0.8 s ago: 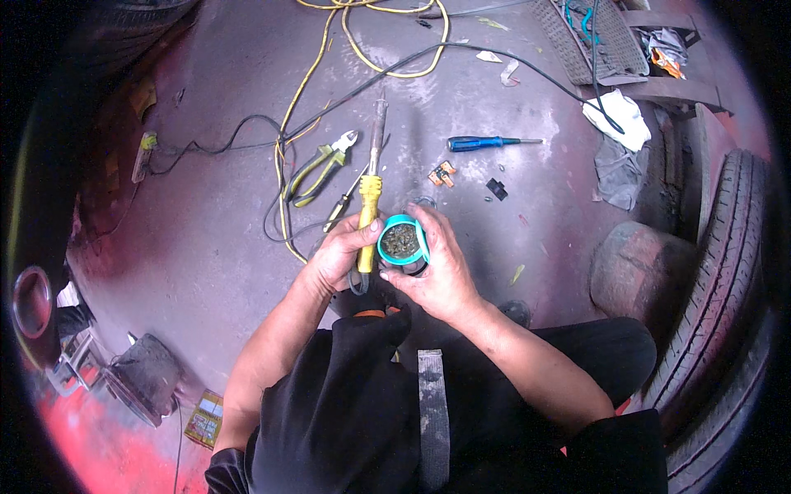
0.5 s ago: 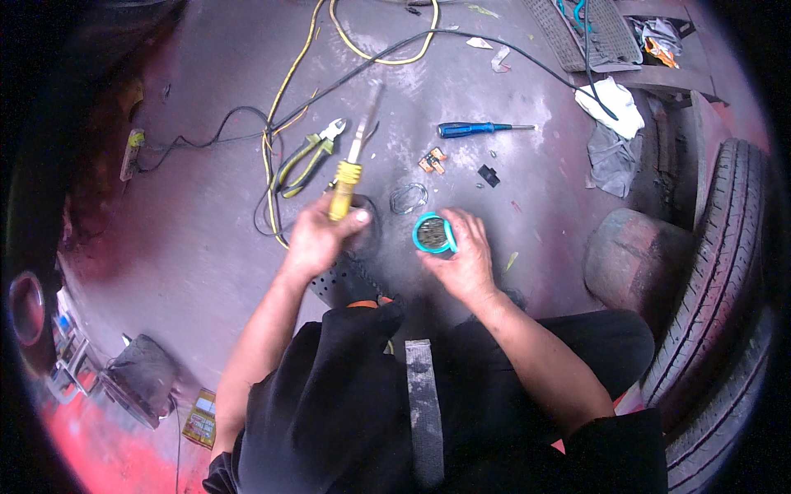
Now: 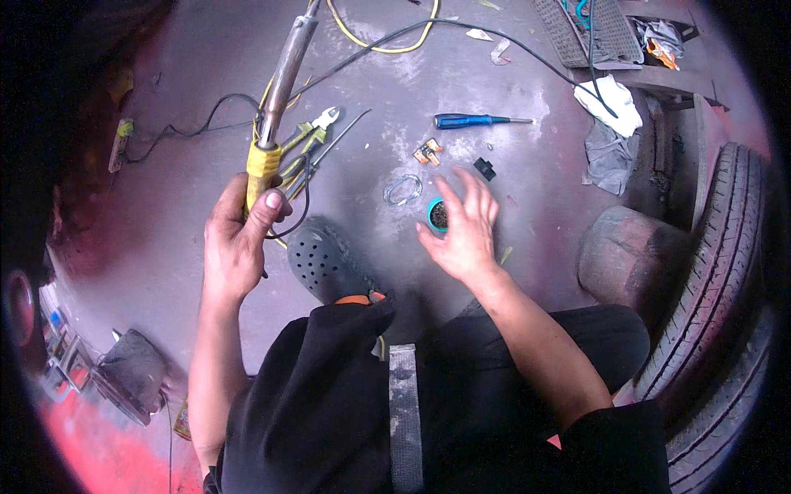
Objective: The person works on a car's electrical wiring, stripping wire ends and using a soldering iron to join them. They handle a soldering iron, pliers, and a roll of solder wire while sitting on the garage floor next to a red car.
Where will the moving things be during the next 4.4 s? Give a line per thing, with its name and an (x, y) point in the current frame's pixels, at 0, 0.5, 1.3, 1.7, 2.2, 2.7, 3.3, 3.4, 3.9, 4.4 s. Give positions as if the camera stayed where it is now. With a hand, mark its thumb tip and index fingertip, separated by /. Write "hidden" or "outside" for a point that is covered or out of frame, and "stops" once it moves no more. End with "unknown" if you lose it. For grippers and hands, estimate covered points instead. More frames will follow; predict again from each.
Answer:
yellow-handled soldering iron: (266, 146) (202, 141) (369, 160) (367, 160) (392, 166) (386, 158) (369, 180) (364, 178) (358, 171) (353, 193)
coil of silver solder wire: (403, 189) (387, 201) (405, 201) (403, 201) (408, 214) (413, 202) (404, 223) (403, 220) (393, 216) (399, 227)
left hand: (282, 188)/(278, 195) (198, 194)/(203, 173) (390, 196)/(384, 197) (388, 194)/(382, 192) (399, 200)/(391, 198) (396, 194)/(382, 194) (390, 215)/(381, 214) (388, 213)/(379, 213) (379, 206)/(369, 206) (377, 233)/(372, 231)
right hand: (425, 225)/(434, 181) (402, 207)/(405, 197) (426, 210)/(423, 202) (428, 213)/(419, 203) (421, 212)/(412, 208) (415, 217)/(420, 211) (419, 214)/(416, 225) (417, 210)/(414, 220) (407, 225)/(394, 219) (439, 205)/(418, 213)

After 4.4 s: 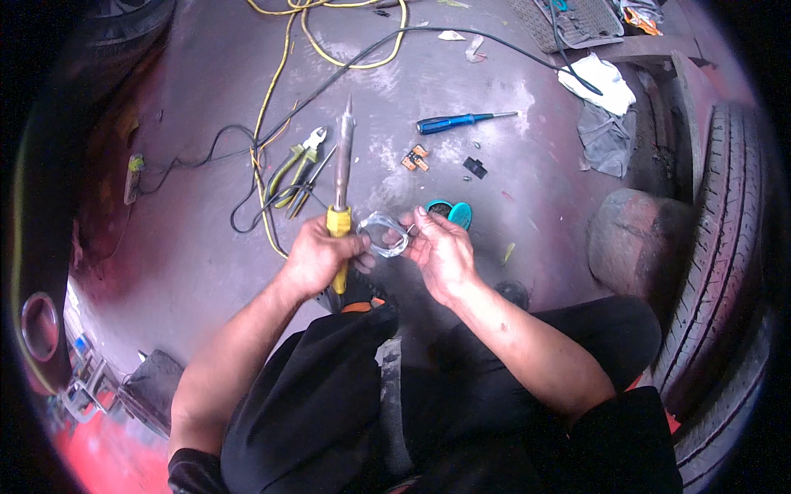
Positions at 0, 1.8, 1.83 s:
yellow-handled soldering iron: (340, 207) (377, 252) (379, 252)
left hand: (366, 243)/(363, 242) (370, 276)/(354, 264) (371, 276)/(355, 264)
right hand: (422, 209)/(405, 219) (522, 107)/(551, 88) (516, 109)/(546, 89)

